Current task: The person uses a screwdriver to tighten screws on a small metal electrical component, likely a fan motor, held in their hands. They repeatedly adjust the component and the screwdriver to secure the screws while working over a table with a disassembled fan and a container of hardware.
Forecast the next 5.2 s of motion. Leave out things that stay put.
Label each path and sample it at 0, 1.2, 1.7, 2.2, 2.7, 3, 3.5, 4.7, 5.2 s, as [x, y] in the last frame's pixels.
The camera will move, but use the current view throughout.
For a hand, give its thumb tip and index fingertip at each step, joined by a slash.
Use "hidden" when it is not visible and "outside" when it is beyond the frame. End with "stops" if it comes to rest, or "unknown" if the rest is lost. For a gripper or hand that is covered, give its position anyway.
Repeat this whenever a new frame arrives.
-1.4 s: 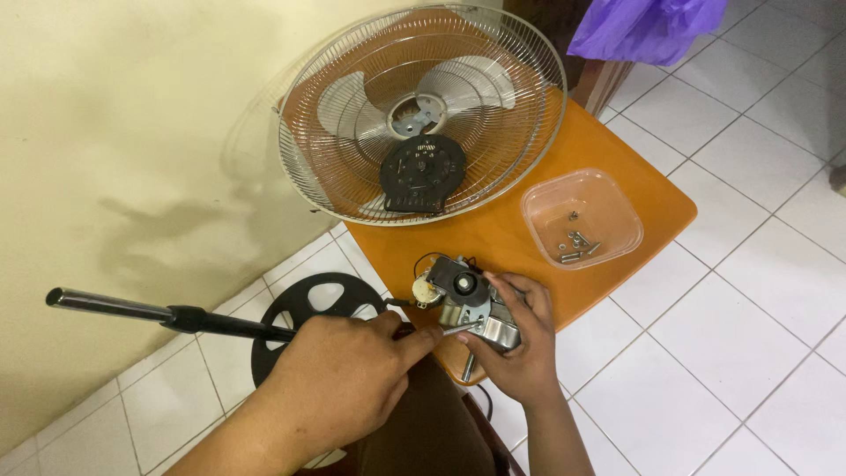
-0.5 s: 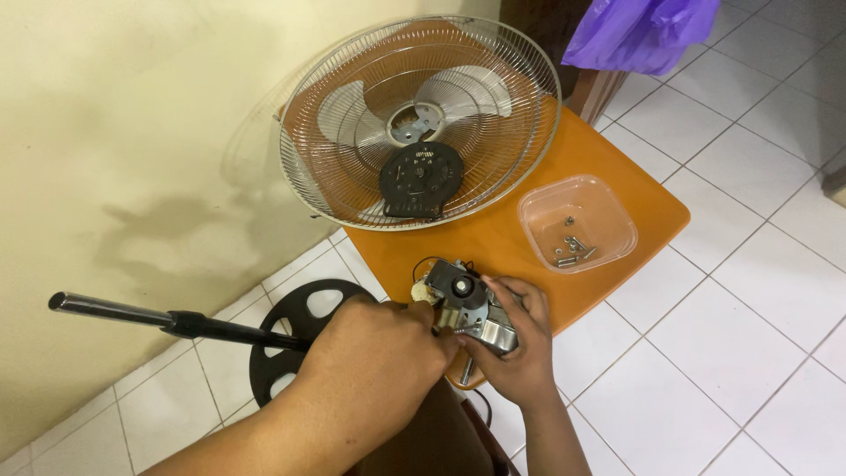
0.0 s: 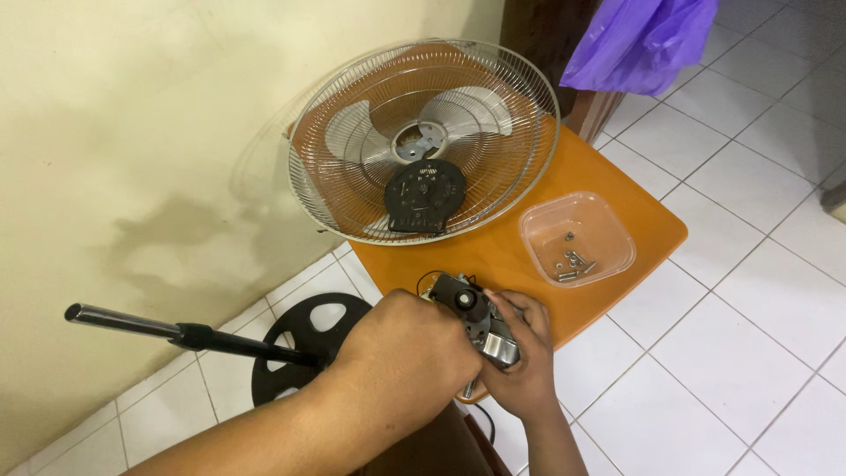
red and black screwdriver: hidden [451, 327] [448, 311] [441, 312] [433, 307] [433, 306] [436, 305] [452, 325] [463, 333]
left hand: [443, 366]/[432, 367] [460, 347]/[458, 315] [449, 314]/[435, 268] [435, 316]/[426, 269] [444, 326]/[400, 260] [449, 325]/[407, 255] [452, 325]/[408, 257] [450, 335]/[446, 291] [467, 345]/[458, 297]

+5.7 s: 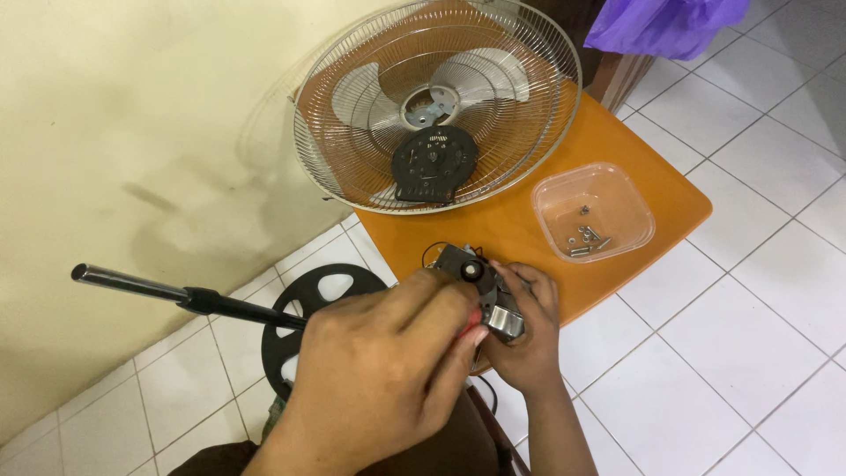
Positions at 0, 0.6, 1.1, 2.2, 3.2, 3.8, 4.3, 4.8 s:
red and black screwdriver: [472, 320] [473, 310] [474, 303] [466, 301] [455, 263] [452, 284] [440, 288] [438, 288]
left hand: [481, 330]/[465, 309] [462, 325]/[457, 285] [480, 309]/[441, 288] [463, 318]/[453, 285] [463, 285]/[450, 229] [441, 298]/[451, 241] [456, 298]/[436, 259] [444, 284]/[420, 258]
right hand: [475, 324]/[494, 266] [471, 320]/[496, 271] [472, 326]/[494, 267] [468, 320]/[495, 263] [468, 321]/[495, 260] [460, 321]/[494, 259] [460, 324]/[492, 271] [460, 321]/[481, 298]

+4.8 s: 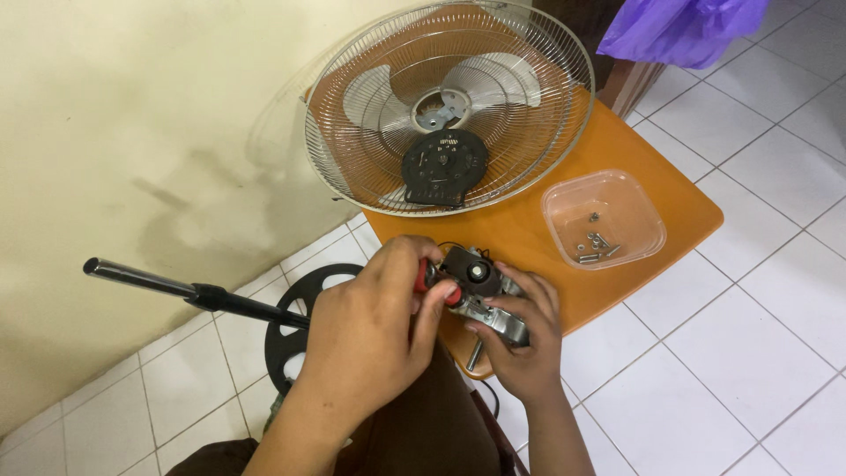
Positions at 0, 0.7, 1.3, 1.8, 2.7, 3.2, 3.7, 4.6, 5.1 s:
red and black screwdriver: [447, 291] [438, 274] [449, 283] [452, 298] [452, 294] [454, 293] [454, 295] [447, 294] [446, 298]
left hand: [452, 287]/[429, 261] [456, 292]/[429, 237] [440, 290]/[438, 239] [461, 307]/[455, 256] [465, 300]/[446, 259] [445, 296]/[442, 231] [457, 293]/[443, 241] [436, 296]/[435, 252] [459, 301]/[434, 268]

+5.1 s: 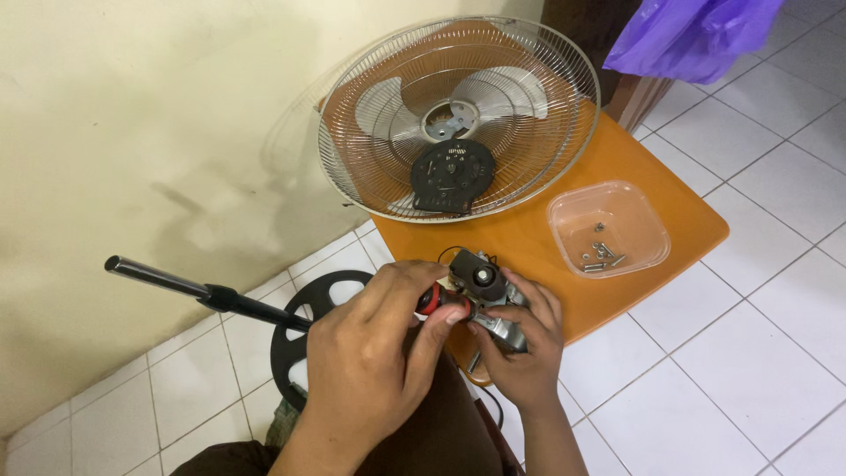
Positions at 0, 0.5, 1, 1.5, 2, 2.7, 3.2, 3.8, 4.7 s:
red and black screwdriver: [449, 301] [464, 307] [456, 311] [469, 317] [458, 317] [460, 305] [474, 310] [464, 310] [471, 313]
left hand: [462, 305]/[438, 272] [465, 319]/[461, 277] [469, 314]/[436, 295] [481, 334]/[464, 302] [453, 334]/[439, 288] [455, 307]/[456, 246] [493, 315]/[475, 277] [494, 310]/[468, 281] [475, 321]/[479, 282]

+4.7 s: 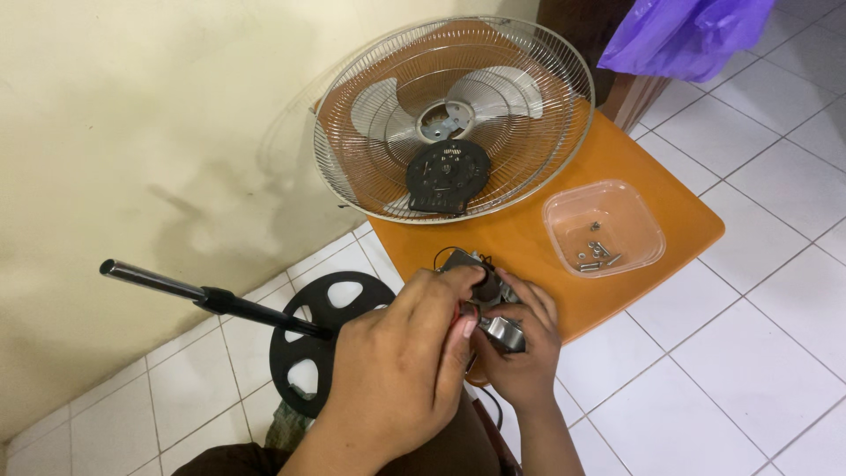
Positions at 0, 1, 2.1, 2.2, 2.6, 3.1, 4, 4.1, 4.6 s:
red and black screwdriver: [464, 312] [444, 301] [453, 312] [454, 312] [450, 310] [469, 315] [468, 314] [464, 314] [463, 306]
left hand: [468, 320]/[472, 281] [435, 313]/[428, 281] [453, 327]/[435, 286] [455, 329]/[435, 286] [453, 317]/[425, 297] [478, 334]/[471, 289] [486, 317]/[468, 281] [486, 320]/[469, 280] [461, 316]/[469, 264]

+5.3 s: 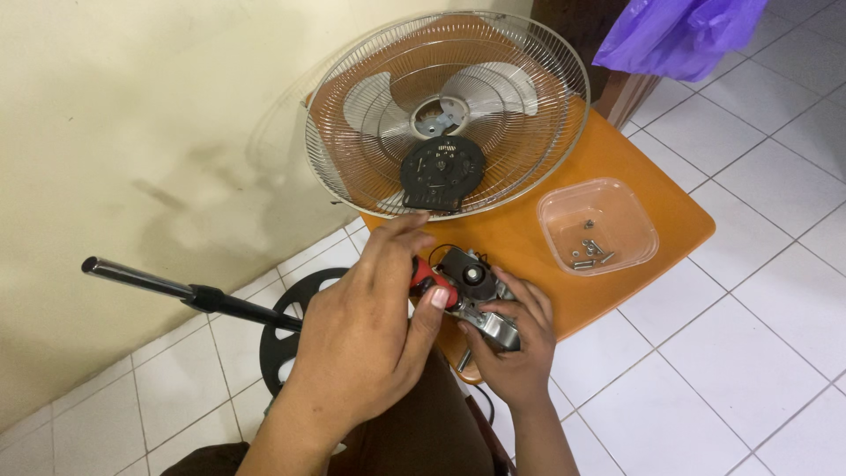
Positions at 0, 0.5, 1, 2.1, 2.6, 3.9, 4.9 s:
left hand: [444, 288]/[422, 237] [475, 322]/[446, 278] [443, 311]/[436, 271] [446, 297]/[467, 232] [443, 298]/[454, 249] [477, 312]/[448, 271] [469, 291]/[442, 271]

